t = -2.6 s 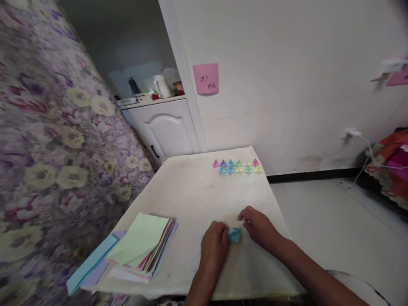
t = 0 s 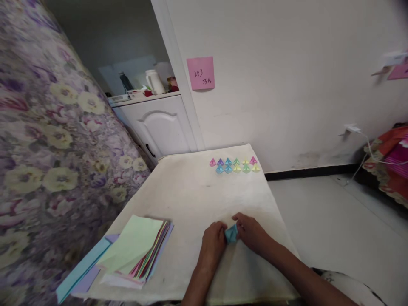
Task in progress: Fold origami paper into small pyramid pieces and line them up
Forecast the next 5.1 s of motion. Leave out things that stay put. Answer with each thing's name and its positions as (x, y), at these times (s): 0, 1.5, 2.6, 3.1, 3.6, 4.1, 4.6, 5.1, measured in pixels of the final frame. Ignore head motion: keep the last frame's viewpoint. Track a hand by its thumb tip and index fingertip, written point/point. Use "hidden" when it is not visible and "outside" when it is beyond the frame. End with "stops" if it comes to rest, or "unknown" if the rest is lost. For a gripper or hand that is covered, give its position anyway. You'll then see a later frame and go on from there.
left hand: (221, 230)/(229, 231) (226, 238)/(226, 241) (223, 235)/(224, 242) (222, 237)/(224, 232) (226, 236)/(232, 234) (226, 235)/(233, 233) (225, 237)/(230, 228) (231, 239)/(237, 232)
right hand: (241, 227)/(233, 220) (240, 233)/(238, 234) (233, 236)/(236, 235) (237, 230)/(237, 235) (237, 228)/(238, 234) (236, 229)/(236, 234) (248, 222)/(243, 221) (251, 220)/(247, 223)

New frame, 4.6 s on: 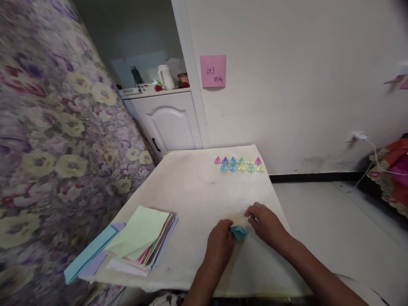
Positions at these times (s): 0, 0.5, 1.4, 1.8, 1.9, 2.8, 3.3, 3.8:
left hand: (229, 232)/(234, 224) (235, 235)/(241, 229) (236, 229)/(241, 234) (236, 231)/(241, 233) (234, 229)/(239, 229) (230, 228)/(235, 231) (236, 234)/(239, 232) (232, 227)/(235, 234)
right hand: (253, 219)/(247, 218) (255, 218)/(251, 221) (253, 224)/(248, 225) (251, 225)/(245, 228) (252, 224)/(246, 226) (244, 225)/(241, 226) (251, 215)/(250, 218) (251, 216)/(250, 218)

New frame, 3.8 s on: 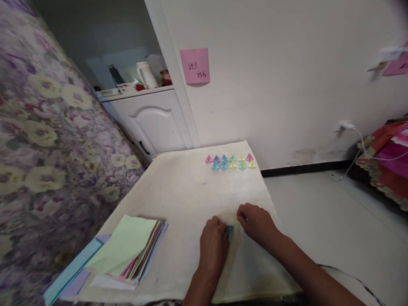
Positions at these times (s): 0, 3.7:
small blue origami pyramid: (229, 232) (206, 166)
left hand: (223, 230)/(227, 237) (202, 166)/(199, 164)

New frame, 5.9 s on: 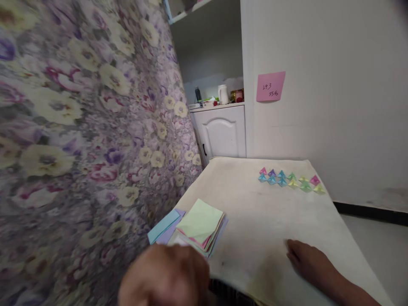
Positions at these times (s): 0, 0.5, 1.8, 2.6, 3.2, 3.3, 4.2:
light green paper sheet: (200, 220) (200, 220) (202, 219) (199, 208) (273, 227) (283, 231) (291, 233)
right hand: (292, 253)/(288, 250) (293, 253)/(289, 252) (292, 254)/(288, 250) (292, 254)/(287, 250) (302, 218)/(283, 230) (310, 215)/(288, 225) (317, 232)/(297, 222)

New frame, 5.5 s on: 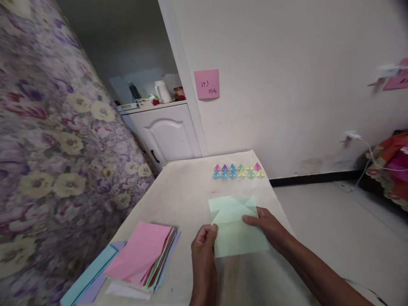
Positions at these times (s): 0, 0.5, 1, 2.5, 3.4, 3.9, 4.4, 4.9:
light green paper sheet: (237, 225) (235, 233) (232, 228) (232, 220) (233, 237) (238, 244) (238, 241) (234, 239)
left hand: (216, 227)/(218, 234) (220, 225)/(224, 219) (218, 226)/(212, 218) (224, 231)/(221, 223) (226, 233)/(230, 234) (219, 224)/(218, 220) (218, 225)/(218, 230) (232, 226)/(233, 230)
right hand: (245, 217)/(237, 213) (242, 225)/(237, 223) (244, 214)/(244, 222) (248, 208)/(257, 221) (238, 233)/(237, 235) (238, 235)/(246, 240) stops

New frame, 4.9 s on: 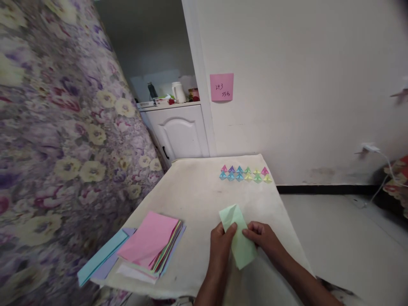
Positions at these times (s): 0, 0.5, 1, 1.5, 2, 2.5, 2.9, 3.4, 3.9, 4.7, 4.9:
light green paper sheet: (238, 236) (233, 230) (229, 228) (235, 211) (240, 219) (243, 231) (245, 228) (248, 230) (247, 212) (237, 211) (236, 213)
left hand: (237, 223)/(238, 228) (231, 220)/(233, 223) (235, 231)/(235, 231) (234, 209)/(236, 212) (243, 221)/(245, 221) (243, 217)/(248, 217) (245, 219)/(247, 220) (245, 228)/(245, 230) (228, 205)/(227, 211) (240, 212)/(243, 218) (241, 213)/(244, 217)
right hand: (243, 230)/(249, 237) (243, 236)/(249, 240) (240, 242)/(246, 245) (243, 227)/(248, 231) (250, 216)/(249, 214) (247, 214)/(253, 217) (248, 209)/(253, 215) (252, 215)/(252, 218) (256, 206)/(259, 210) (250, 209)/(253, 215) (249, 209)/(251, 216)

